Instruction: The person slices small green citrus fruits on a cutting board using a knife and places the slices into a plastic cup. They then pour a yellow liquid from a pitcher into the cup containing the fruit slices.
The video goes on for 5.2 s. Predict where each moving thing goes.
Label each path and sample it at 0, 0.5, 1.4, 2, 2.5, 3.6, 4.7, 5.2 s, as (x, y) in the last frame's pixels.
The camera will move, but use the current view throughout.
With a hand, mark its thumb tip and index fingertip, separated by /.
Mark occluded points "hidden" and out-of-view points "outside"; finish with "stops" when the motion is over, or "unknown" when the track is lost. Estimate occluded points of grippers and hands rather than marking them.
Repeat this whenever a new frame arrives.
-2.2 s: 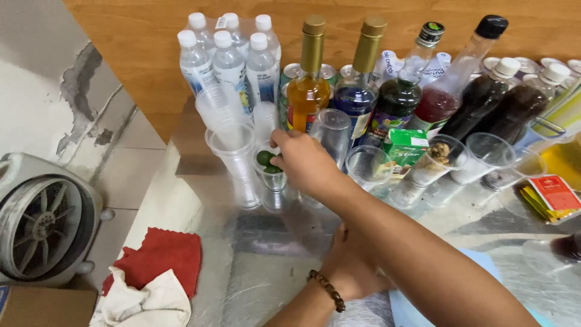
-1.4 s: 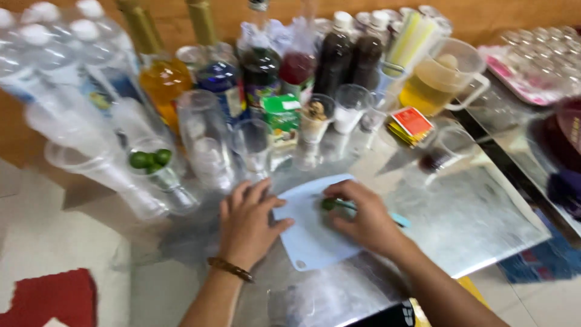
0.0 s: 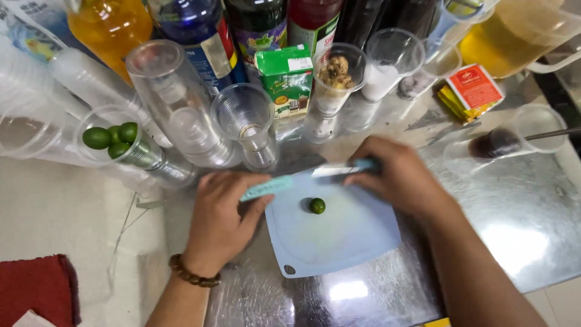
knife with teal handle: (350, 168) (355, 151) (332, 172) (334, 180) (330, 188) (347, 236) stops
teal knife sheath labelled Ceramic: (267, 189) (253, 176) stops
left hand: (272, 196)/(269, 178) (318, 232)/(328, 215) (307, 216)/(307, 200) (310, 223)/(308, 209) (307, 216)/(309, 207) (323, 225)/(322, 220) (321, 225)/(318, 217) (321, 224)/(317, 216)
right hand: (344, 184)/(353, 162) (368, 163)/(357, 151) (338, 178)/(335, 182) (335, 186)/(339, 188) (336, 196)/(346, 200) (351, 251)/(339, 228) (355, 254)/(342, 236) (355, 253)/(342, 235)

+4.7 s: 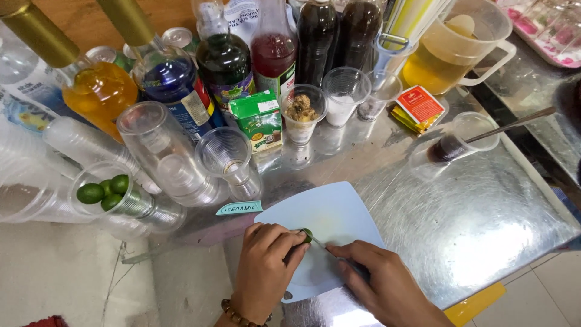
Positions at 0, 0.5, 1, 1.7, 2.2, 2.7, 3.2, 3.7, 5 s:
knife with teal handle: (336, 253) (335, 253) (336, 252) (328, 244) (324, 240) (326, 242) (340, 244) (339, 257) (327, 251)
right hand: (341, 266)/(328, 251) (342, 265)/(327, 251) (342, 264)/(327, 251) (334, 256)/(321, 242) (331, 253)/(318, 239) (333, 252)/(322, 240) (346, 256)/(335, 240) (341, 268)/(328, 252) (339, 266)/(327, 248)

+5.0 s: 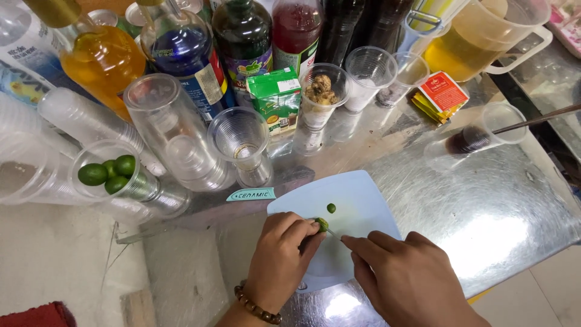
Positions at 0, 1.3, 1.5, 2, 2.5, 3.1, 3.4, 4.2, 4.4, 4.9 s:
knife with teal handle: (344, 242) (341, 238) (340, 237) (348, 238) (347, 236) (336, 230) (348, 236) (347, 233) (341, 228) (348, 232)
right hand: (357, 257)/(344, 238) (354, 254)/(342, 238) (352, 253)/(340, 236) (359, 249)/(340, 232) (354, 248)/(338, 229) (344, 240)/(329, 223) (358, 250)/(344, 233) (355, 246)/(339, 228) (349, 244)/(335, 226) (354, 240)/(337, 223)

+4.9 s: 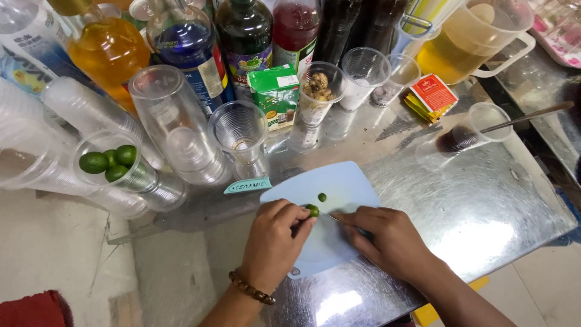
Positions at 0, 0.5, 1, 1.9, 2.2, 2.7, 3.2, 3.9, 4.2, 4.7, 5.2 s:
knife with teal handle: (342, 222) (332, 216) (326, 212) (342, 224) (333, 218) (354, 224) (365, 214) (342, 171) (344, 174) (347, 178) (372, 217)
round citrus slice: hidden hidden hidden (316, 203) (307, 197) (320, 196) (321, 194) (321, 195) (326, 197) stops
left hand: (313, 221)/(307, 216) (311, 220)/(306, 219) (311, 220)/(306, 217) (312, 221)/(305, 219) (311, 221)/(306, 220) (313, 221)/(310, 214) (313, 224)/(308, 214) (317, 225)/(314, 208) (307, 222)/(309, 201) (306, 221)/(306, 195) (312, 223)/(309, 212)
right hand: (347, 230)/(331, 213) (339, 225)/(327, 212) (331, 220)/(322, 210) (351, 235)/(341, 222) (340, 229)/(328, 215) (360, 234)/(349, 217) (365, 225)/(362, 207) (325, 203)/(317, 187) (330, 205)/(327, 194) (333, 192)/(333, 185) (380, 226)/(381, 219)

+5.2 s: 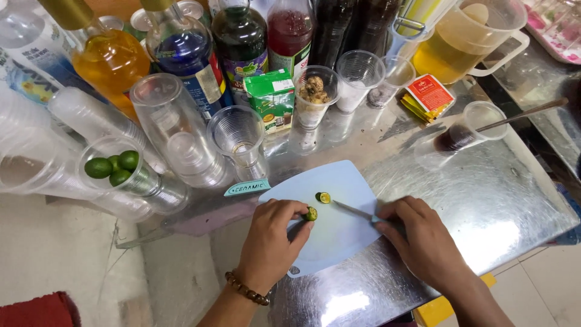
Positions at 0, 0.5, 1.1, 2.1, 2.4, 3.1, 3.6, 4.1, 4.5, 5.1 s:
knife with teal handle: (370, 217) (363, 234) (350, 221) (358, 205) (355, 208) (357, 217) (351, 204) (358, 208) (352, 208) (350, 206)
left hand: (311, 224)/(308, 213) (308, 224)/(313, 209) (311, 226)/(314, 209) (312, 219)/(309, 207) (313, 214)/(312, 202) (314, 217)/(316, 202) (312, 217)/(318, 202) (312, 217)/(315, 200) stops
right hand: (378, 226)/(380, 219) (365, 243)/(369, 235) (359, 226)/(351, 217) (364, 209)/(358, 202) (361, 212)/(355, 204) (361, 221)/(355, 213) (360, 209)/(354, 202) (367, 211)/(361, 205) (357, 211)/(354, 208) (357, 209)/(350, 207)

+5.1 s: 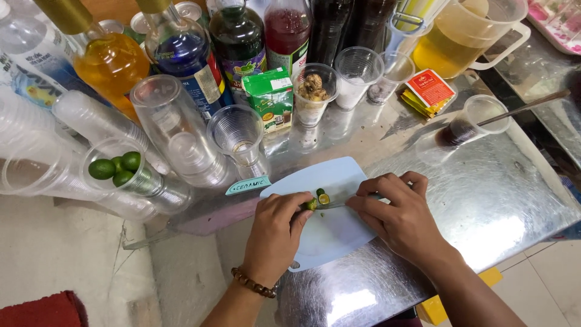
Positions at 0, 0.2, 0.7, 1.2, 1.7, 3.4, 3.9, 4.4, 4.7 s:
small green citrus fruit: (311, 204) (311, 204) (310, 204) (306, 204) (301, 212) hidden hidden (297, 207) (306, 214)
knife with teal handle: (349, 203) (350, 201) (350, 199) (392, 216) (400, 229) hidden hidden (392, 229) (392, 231)
left hand: (310, 213)/(312, 198) (311, 213)/(310, 198) (311, 213)/(309, 199) (308, 214)/(303, 198) (300, 221)/(298, 206) unknown
right hand: (356, 205)/(349, 203) (359, 203)/(351, 203) (358, 200)/(353, 201) (393, 222)/(392, 210) (406, 239)/(401, 226) (446, 236)/(430, 236) unknown

